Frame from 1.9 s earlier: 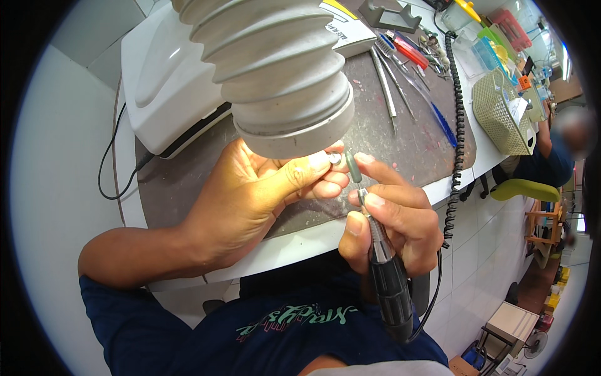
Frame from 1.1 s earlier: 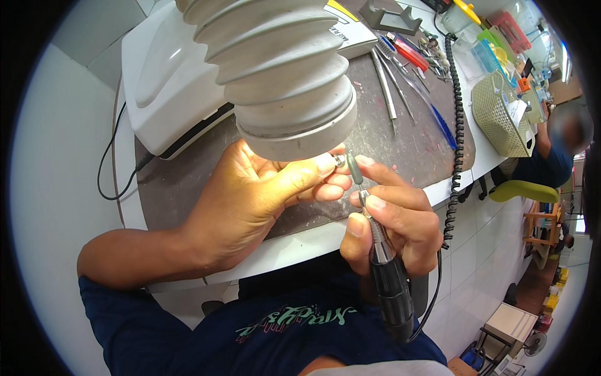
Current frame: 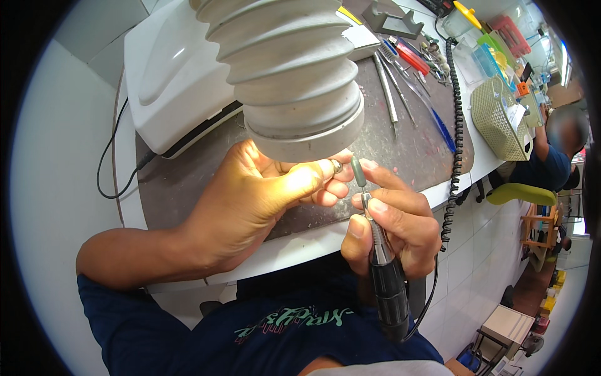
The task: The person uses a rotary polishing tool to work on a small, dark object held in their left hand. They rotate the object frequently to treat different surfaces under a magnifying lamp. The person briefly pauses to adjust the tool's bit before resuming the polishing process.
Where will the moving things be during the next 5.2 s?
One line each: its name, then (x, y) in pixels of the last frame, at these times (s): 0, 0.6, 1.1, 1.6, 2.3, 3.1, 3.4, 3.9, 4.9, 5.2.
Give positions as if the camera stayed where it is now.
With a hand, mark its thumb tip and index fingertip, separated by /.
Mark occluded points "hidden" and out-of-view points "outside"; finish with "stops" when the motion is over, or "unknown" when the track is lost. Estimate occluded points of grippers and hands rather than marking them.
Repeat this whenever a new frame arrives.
black rotary polishing handpiece: (385, 265) (383, 265) (379, 267) (380, 267) (393, 266) (386, 269) (389, 268) (397, 274) (396, 268) (388, 265)
small metal dental crown: (336, 166) (347, 173) (341, 169) (341, 167) (346, 168) (341, 173) (346, 176) (345, 169) (342, 171) (339, 173)
left hand: (329, 168)/(339, 155) (334, 176)/(339, 167) (335, 176)/(341, 167) (334, 172)/(342, 164) (337, 172)/(344, 159) (341, 176)/(348, 169) (341, 177)/(345, 171) (339, 171)/(343, 162) (335, 178)/(333, 156) (334, 180)/(335, 158)
right hand: (346, 211)/(377, 206) (343, 212)/(372, 206) (340, 212)/(368, 205) (342, 211)/(368, 203) (349, 215)/(381, 207) (344, 216)/(372, 208) (345, 214)/(371, 208) (351, 226)/(384, 221) (351, 226)/(380, 211) (342, 219)/(371, 207)

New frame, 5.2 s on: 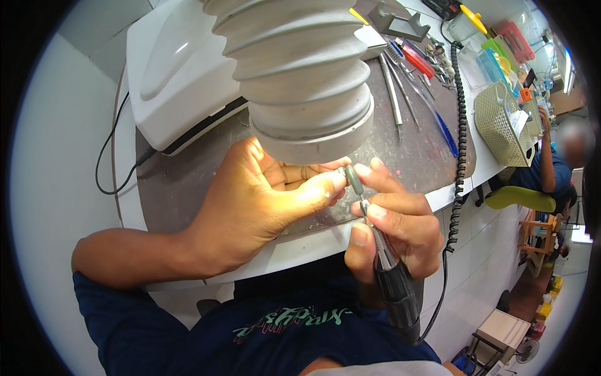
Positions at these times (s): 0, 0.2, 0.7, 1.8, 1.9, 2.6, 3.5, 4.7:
left hand: (338, 182)/(339, 159) (339, 182)/(341, 159) (338, 176)/(343, 144) (335, 174)/(340, 157) (335, 174)/(340, 158) (334, 173)/(341, 156) (337, 173)/(344, 157) (336, 171)/(344, 162)

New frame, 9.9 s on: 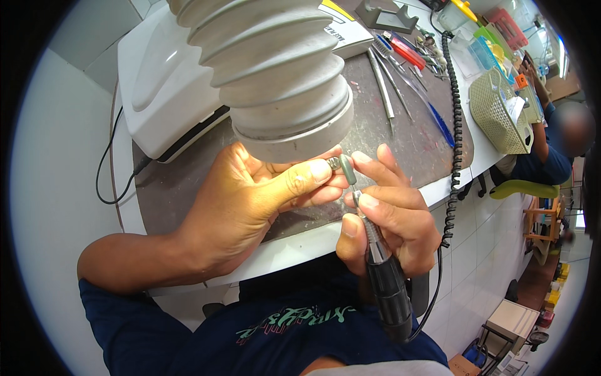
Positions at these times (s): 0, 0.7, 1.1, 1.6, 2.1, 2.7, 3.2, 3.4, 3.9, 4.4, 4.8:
black rotary polishing handpiece: (381, 263) hidden hidden (380, 265) (378, 263) (381, 264) (386, 265) (386, 265) (382, 267) (378, 277) (384, 274)
small metal dental crown: (334, 164) (334, 166) (336, 166) (327, 169) (310, 167) (331, 165) (333, 161) (335, 164) (335, 166) (335, 164) (340, 170)
left hand: (322, 168)/(329, 151) (323, 168)/(329, 152) (326, 169)/(332, 152) (315, 169)/(320, 153) (303, 170)/(309, 152) (320, 169)/(328, 155) (323, 162)/(330, 152) (322, 164)/(331, 154) (323, 166)/(331, 155) (324, 161)/(336, 150) (331, 180)/(339, 158)

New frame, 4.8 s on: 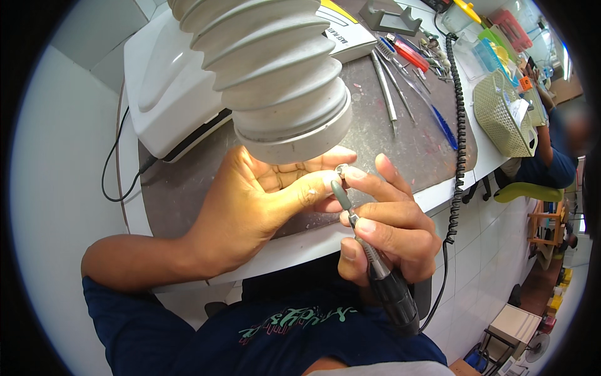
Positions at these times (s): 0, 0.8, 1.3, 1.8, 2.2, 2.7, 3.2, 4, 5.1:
left hand: (332, 181)/(341, 160) (326, 177)/(334, 163) (328, 179)/(337, 168) (328, 174)/(339, 170) stops
right hand: (335, 230)/(360, 222) (344, 221)/(372, 209) (343, 220)/(370, 211) stops

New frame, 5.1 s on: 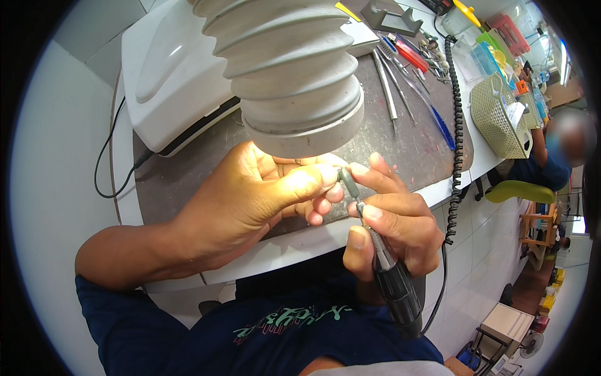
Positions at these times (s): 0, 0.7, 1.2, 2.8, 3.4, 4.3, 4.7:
left hand: (333, 174)/(342, 172) (334, 172)/(343, 171) (333, 175)/(341, 169) (333, 179)/(337, 161) (332, 183)/(337, 162) (330, 175)/(334, 157) (334, 176)/(341, 161)
right hand: (346, 221)/(371, 213) (348, 218)/(374, 208) (343, 221)/(371, 212) (359, 232)/(384, 211) (345, 220)/(371, 208) (349, 219)/(379, 207) (343, 215)/(369, 204)

